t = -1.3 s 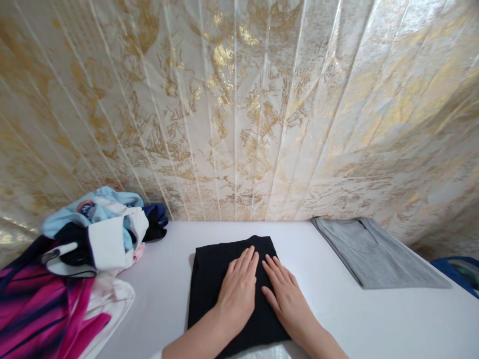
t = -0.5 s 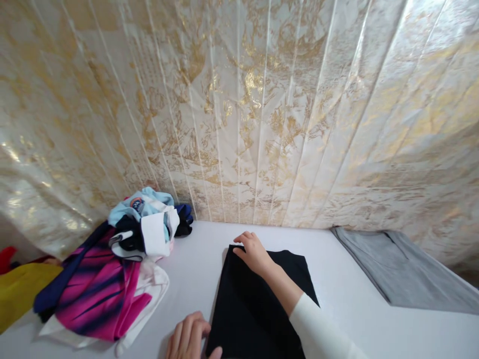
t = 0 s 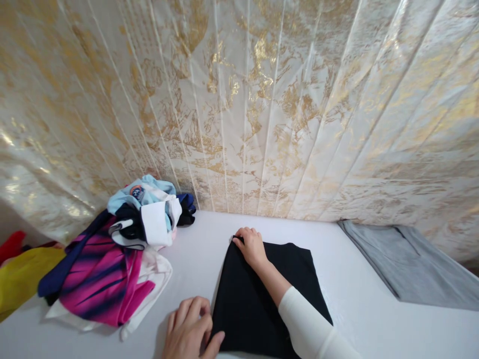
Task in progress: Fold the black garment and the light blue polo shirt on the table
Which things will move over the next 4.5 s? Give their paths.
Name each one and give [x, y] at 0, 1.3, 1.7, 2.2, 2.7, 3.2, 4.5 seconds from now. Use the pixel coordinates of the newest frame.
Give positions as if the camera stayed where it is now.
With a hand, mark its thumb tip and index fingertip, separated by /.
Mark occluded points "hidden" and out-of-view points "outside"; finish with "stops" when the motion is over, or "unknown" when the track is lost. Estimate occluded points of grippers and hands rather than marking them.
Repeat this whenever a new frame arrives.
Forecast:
right hand: [235, 237]/[236, 238] [274, 265]/[281, 246] [293, 260]/[294, 241] [278, 271]/[281, 249] [257, 321]/[259, 282] [276, 263]/[282, 244] [283, 270]/[284, 247]

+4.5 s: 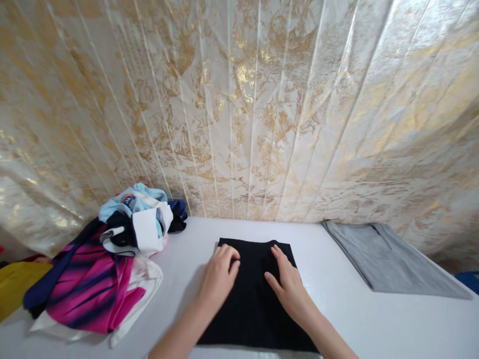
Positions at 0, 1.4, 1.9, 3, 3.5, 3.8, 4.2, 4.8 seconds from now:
black T-shirt: [256, 290] [256, 290] [256, 290] [257, 293] [257, 292] [257, 280] [255, 280] [257, 283]
left hand: [237, 264]/[241, 264] [241, 261]/[248, 244] [237, 262]/[225, 244] [224, 246]/[223, 246] [224, 251]/[222, 247] [223, 236]/[222, 233] [223, 242]/[221, 227] [270, 312]/[267, 274]
right hand: [270, 271]/[271, 249] [262, 278]/[266, 255] [271, 264]/[280, 246] [283, 247]/[281, 242] [282, 248]/[284, 254] [284, 238]/[283, 243] [281, 242]/[282, 235] [295, 269]/[290, 255]

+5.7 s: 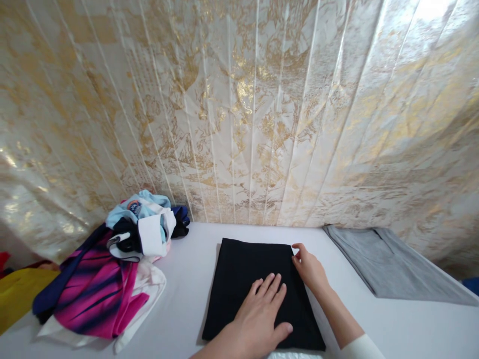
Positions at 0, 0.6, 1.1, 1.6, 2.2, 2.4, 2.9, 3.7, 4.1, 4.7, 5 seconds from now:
black T-shirt: [260, 290] [260, 290] [260, 290] [262, 291] [258, 289] [260, 287] [314, 293] [258, 298] [258, 298] [257, 294] [256, 294]
left hand: [294, 331]/[288, 288] [242, 266]/[240, 247] [247, 266]/[244, 246] [251, 265]/[244, 244] [309, 348]/[306, 327] [298, 327]/[297, 319] [344, 307]/[344, 296] [249, 349]/[264, 310] [289, 347]/[290, 308] [236, 247]/[235, 246] [234, 249]/[235, 249]
right hand: [295, 256]/[291, 246] [266, 276]/[282, 258] [270, 261]/[275, 247] [288, 246]/[288, 248] [287, 255]/[293, 259] [287, 256]/[290, 259] [323, 229]/[328, 233] [298, 276]/[291, 269] [294, 253]/[291, 254] [276, 247]/[275, 249] [274, 247]/[274, 246]

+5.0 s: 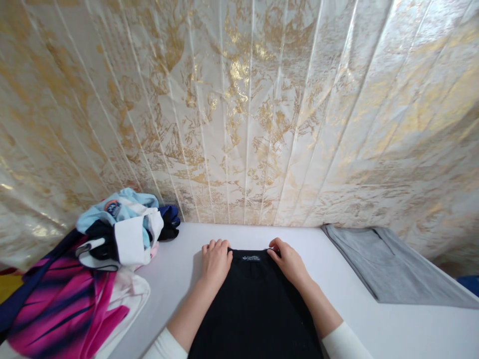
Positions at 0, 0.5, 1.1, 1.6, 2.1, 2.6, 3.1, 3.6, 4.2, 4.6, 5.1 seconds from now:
left hand: [228, 252]/[230, 252] [280, 247]/[281, 249] [283, 252]/[285, 251] [281, 253]/[287, 247] [277, 255]/[280, 252] [288, 266]/[300, 270] [285, 256]/[291, 257] [271, 250]/[280, 243] [262, 261]/[277, 251] outside/[213, 341] [196, 329]/[198, 321]
right hand: [272, 249]/[272, 248] [304, 263]/[303, 270] [289, 257]/[297, 271] [291, 262]/[282, 251] [293, 259]/[286, 253] [306, 308]/[308, 310] [306, 318]/[315, 331] [308, 309]/[319, 324] [271, 290]/[272, 264] [253, 278]/[250, 255] [221, 258]/[217, 256]

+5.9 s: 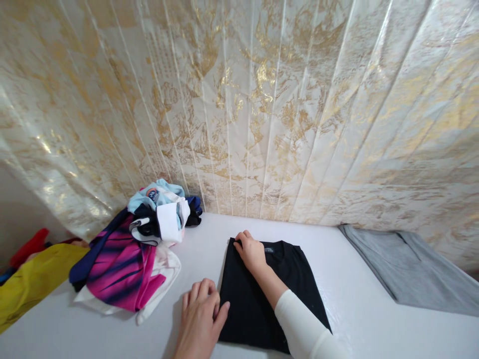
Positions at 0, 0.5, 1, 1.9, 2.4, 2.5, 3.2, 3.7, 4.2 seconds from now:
left hand: [221, 300]/[219, 311] [249, 290]/[247, 263] [258, 273]/[247, 249] [260, 276]/[252, 250] [258, 279]/[251, 252] [259, 285]/[254, 259] [304, 259]/[310, 256] [303, 248]/[299, 249] [303, 249]/[301, 250]
right hand: [236, 243]/[236, 241] [306, 257]/[299, 247] [303, 251]/[297, 246] [296, 255]/[290, 241] [290, 262]/[291, 247] [311, 262]/[307, 250] [319, 298]/[322, 304] [314, 290]/[320, 306] [316, 290]/[327, 313]

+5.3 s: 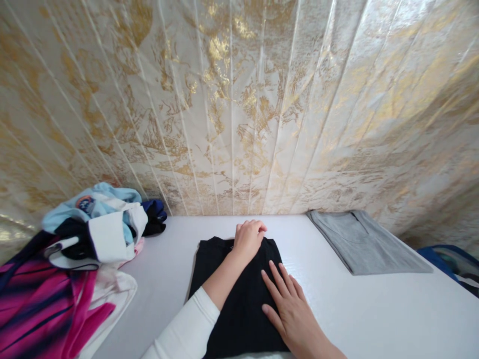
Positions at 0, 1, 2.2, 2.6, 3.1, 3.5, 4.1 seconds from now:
left hand: [265, 234]/[267, 233] [239, 258]/[237, 256] [258, 265]/[251, 268] [241, 264]/[247, 265] [205, 345]/[217, 313] [200, 349]/[215, 319] [205, 349]/[214, 319]
right hand: [264, 304]/[261, 274] [260, 306]/[259, 274] [268, 263]/[261, 246] [255, 270]/[256, 249] [211, 251]/[205, 243] [199, 253]/[201, 246] [201, 239]/[206, 241]

